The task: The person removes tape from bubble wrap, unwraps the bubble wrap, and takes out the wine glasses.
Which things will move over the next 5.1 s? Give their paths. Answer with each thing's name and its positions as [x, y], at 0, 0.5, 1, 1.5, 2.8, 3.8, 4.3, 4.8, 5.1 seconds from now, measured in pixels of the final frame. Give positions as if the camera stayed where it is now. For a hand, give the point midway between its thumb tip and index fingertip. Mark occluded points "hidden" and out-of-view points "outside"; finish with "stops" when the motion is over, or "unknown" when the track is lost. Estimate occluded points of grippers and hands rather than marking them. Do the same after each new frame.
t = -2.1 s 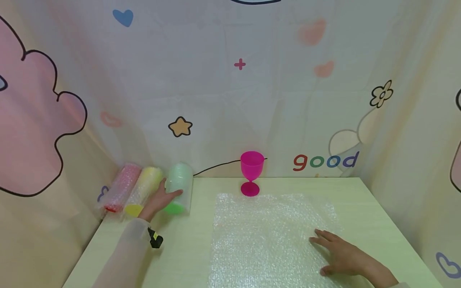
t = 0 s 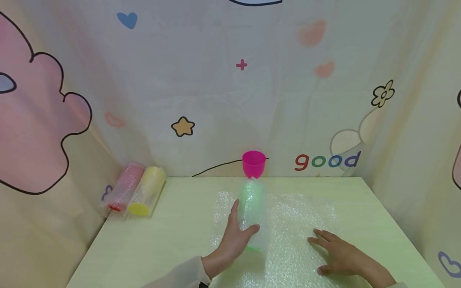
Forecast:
green plastic wine glass: [253, 214] [275, 221] [279, 227] [284, 227] stops
clear bubble wrap sheet: [253, 218] [275, 223] [280, 228] [284, 229] stops
left hand: [249, 206] [269, 211] [275, 213] [278, 214] [285, 220] [285, 220] [283, 215] stops
right hand: [309, 248] [308, 248] [308, 248] [308, 247] [285, 214] [286, 208] stops

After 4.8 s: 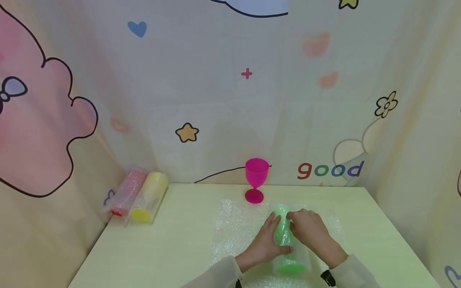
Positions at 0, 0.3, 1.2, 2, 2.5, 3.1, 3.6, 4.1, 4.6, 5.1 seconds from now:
left hand: [285, 226] [285, 226] [285, 226] [292, 215] [291, 217] [283, 216] [281, 216] [284, 219] [289, 220] unknown
right hand: [290, 217] [291, 217] [304, 216] [291, 199] [293, 201] [308, 204] [311, 208] [320, 214] [311, 219] [303, 235]

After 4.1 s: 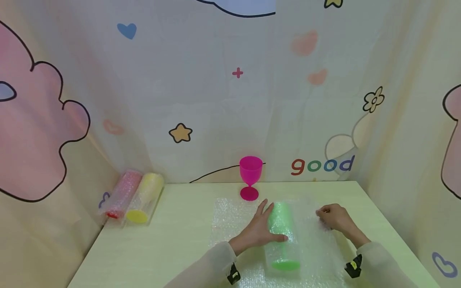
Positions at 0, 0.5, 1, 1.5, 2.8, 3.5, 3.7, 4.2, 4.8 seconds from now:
green plastic wine glass: [283, 237] [283, 240] [279, 239] [274, 239] [270, 241] [255, 241] [253, 242] [254, 243] [248, 242]
clear bubble wrap sheet: [289, 237] [287, 240] [288, 240] [287, 239] [286, 239] [282, 240] stops
right hand: [314, 208] [304, 213] [298, 229] [300, 231] stops

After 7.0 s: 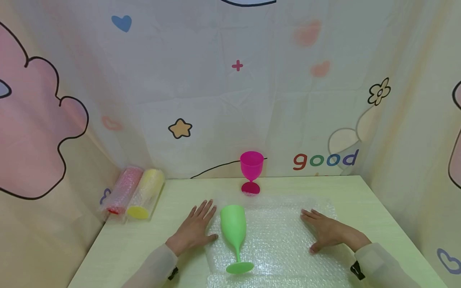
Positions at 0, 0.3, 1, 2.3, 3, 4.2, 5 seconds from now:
green plastic wine glass: [236, 238] [236, 238] [236, 238] [235, 239] [235, 233] [217, 176] [219, 165]
left hand: [220, 215] [218, 220] [218, 221] [242, 254] [240, 250] [227, 192] [228, 179]

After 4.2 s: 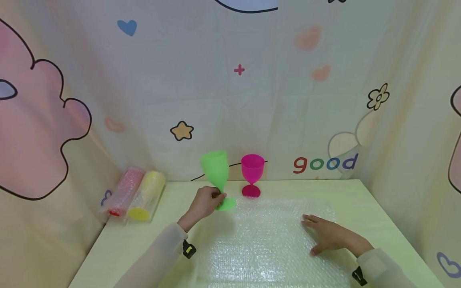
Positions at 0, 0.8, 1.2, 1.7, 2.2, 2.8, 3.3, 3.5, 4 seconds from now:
green plastic wine glass: [218, 178] [220, 167] [224, 168] [227, 171] [228, 175] stops
left hand: [228, 195] [228, 181] [230, 180] [232, 183] [233, 187] [228, 180] [225, 184] [223, 186] [211, 187]

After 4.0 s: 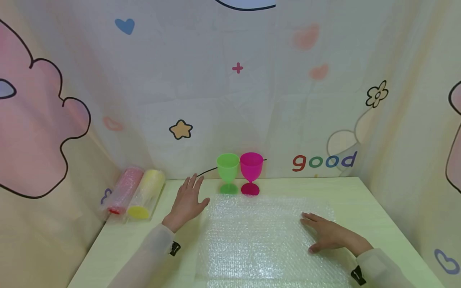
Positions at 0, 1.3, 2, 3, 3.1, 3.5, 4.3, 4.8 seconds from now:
yellow wine glass in bubble wrap: [145, 194] [147, 193] [150, 194] [157, 198] [159, 199] [174, 204] [217, 216] [244, 222]
left hand: [210, 185] [159, 187] [160, 189] [163, 191] [165, 192] [177, 197] [216, 205] [239, 211]

